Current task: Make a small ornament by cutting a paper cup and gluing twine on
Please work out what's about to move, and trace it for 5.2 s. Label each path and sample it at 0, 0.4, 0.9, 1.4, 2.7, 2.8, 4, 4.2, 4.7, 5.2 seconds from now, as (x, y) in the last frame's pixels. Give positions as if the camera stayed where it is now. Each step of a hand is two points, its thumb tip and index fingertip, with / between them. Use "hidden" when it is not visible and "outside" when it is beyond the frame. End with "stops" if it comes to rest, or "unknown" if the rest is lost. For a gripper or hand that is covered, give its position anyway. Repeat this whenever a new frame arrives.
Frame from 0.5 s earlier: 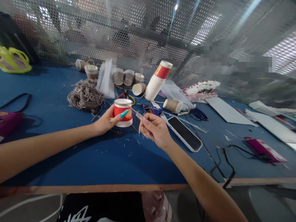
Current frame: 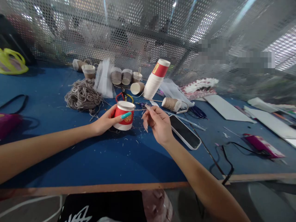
red and white paper cup: (124, 116) (124, 120) (120, 123) (119, 123) (118, 121) (118, 121) (117, 119) stops
strand of twine: (139, 110) (139, 114) (139, 122) (138, 122) (137, 121) stops
left hand: (126, 115)/(127, 106) (124, 114)/(128, 111) (122, 111)/(131, 118) (121, 111)/(128, 119) (118, 108)/(127, 116) (118, 108)/(126, 117) (115, 105)/(124, 119) stops
right hand: (149, 108)/(147, 115) (141, 115)/(149, 109) (141, 126)/(148, 107) (140, 128)/(145, 107) (142, 126)/(145, 109) (142, 126)/(145, 109) (143, 129)/(143, 112) (144, 129)/(144, 113) (144, 130)/(146, 113) (143, 128)/(142, 113)

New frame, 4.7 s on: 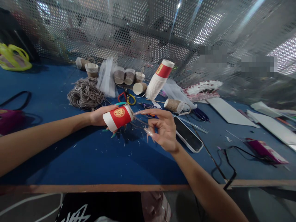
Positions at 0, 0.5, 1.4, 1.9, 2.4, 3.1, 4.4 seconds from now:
red and white paper cup: (118, 118) (117, 117) (117, 116) (117, 115) (116, 114) (116, 113) (115, 111)
right hand: (147, 131)/(150, 114) (146, 129)/(145, 114) (147, 130)/(145, 115) (147, 127)/(144, 115) (146, 128)/(145, 115) (146, 125)/(141, 117) (148, 130)/(143, 121)

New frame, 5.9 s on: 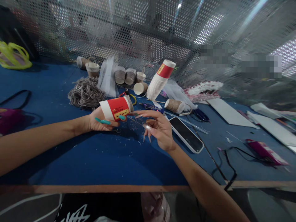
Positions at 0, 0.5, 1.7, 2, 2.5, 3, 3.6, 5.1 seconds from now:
red and white paper cup: (117, 109) (117, 112) (124, 120) (125, 117) (122, 107) (120, 104) (124, 109) (125, 110)
strand of twine: (138, 122) (137, 126) (140, 124) (139, 123) (141, 119) (134, 114) (131, 126) (129, 128)
left hand: (120, 108)/(129, 114) (120, 108)/(129, 115) (118, 115)/(129, 117) (119, 116)/(130, 116) (125, 115)/(123, 100) (123, 115)/(121, 94) (120, 115)/(130, 110) (128, 119)/(132, 109)
right hand: (146, 126)/(142, 117) (147, 131)/(146, 121) (134, 131)/(140, 111) (132, 130)/(146, 112) (151, 121)/(164, 111) (153, 108)/(162, 110) (149, 113)/(160, 115) (147, 114)/(161, 113)

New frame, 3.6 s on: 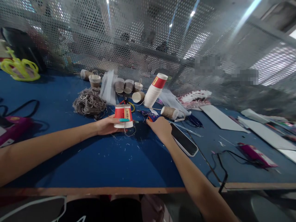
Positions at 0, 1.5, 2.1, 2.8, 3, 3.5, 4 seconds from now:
left hand: (120, 121)/(129, 117) (127, 125)/(131, 116) (127, 124)/(131, 116) (126, 125)/(130, 116) (125, 125)/(130, 116) stops

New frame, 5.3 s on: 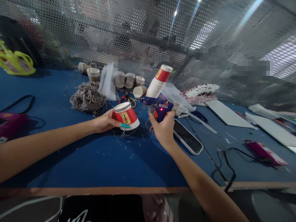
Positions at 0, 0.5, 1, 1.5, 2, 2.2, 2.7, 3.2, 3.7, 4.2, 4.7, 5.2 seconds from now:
red and white paper cup: (126, 116) (126, 115) (128, 118) (127, 118) (121, 119) (120, 119) (120, 118) (119, 118) (119, 117) (119, 116) stops
blue hot glue gun: (158, 105) (154, 115) stops
strand of twine: (129, 133) (130, 132) (133, 131) (138, 127) (140, 127) (140, 127) (139, 126) (139, 126) (137, 125) stops
left hand: (123, 127)/(129, 114) (126, 122)/(128, 109) (131, 124)/(129, 113) (128, 120)/(130, 114) (121, 112)/(124, 119) (120, 111)/(125, 119) (120, 110)/(124, 117) (120, 109)/(124, 116) (119, 107)/(124, 115) (118, 106)/(123, 114) (117, 106)/(122, 112) (116, 105)/(121, 113)
right hand: (149, 112)/(163, 114) (147, 113)/(160, 115) (137, 124)/(141, 121) (151, 118)/(151, 119) (135, 134)/(143, 114) (134, 134)/(138, 114) (139, 131)/(139, 116) (138, 131)/(137, 117) (140, 129)/(138, 124) (140, 133)/(140, 126) (141, 134)/(139, 128) (141, 133)/(139, 134)

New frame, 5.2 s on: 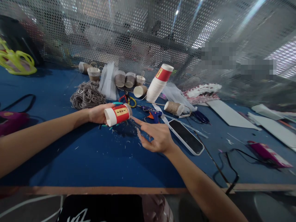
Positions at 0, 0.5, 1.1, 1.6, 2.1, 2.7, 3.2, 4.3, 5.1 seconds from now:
right hand: (141, 133)/(139, 134) (139, 133)/(137, 129) (140, 134)/(141, 135) (137, 132)/(140, 135) (138, 131)/(140, 136) (138, 132)/(141, 132) (134, 131)/(141, 136) (134, 131)/(139, 133) (132, 133)/(136, 132)

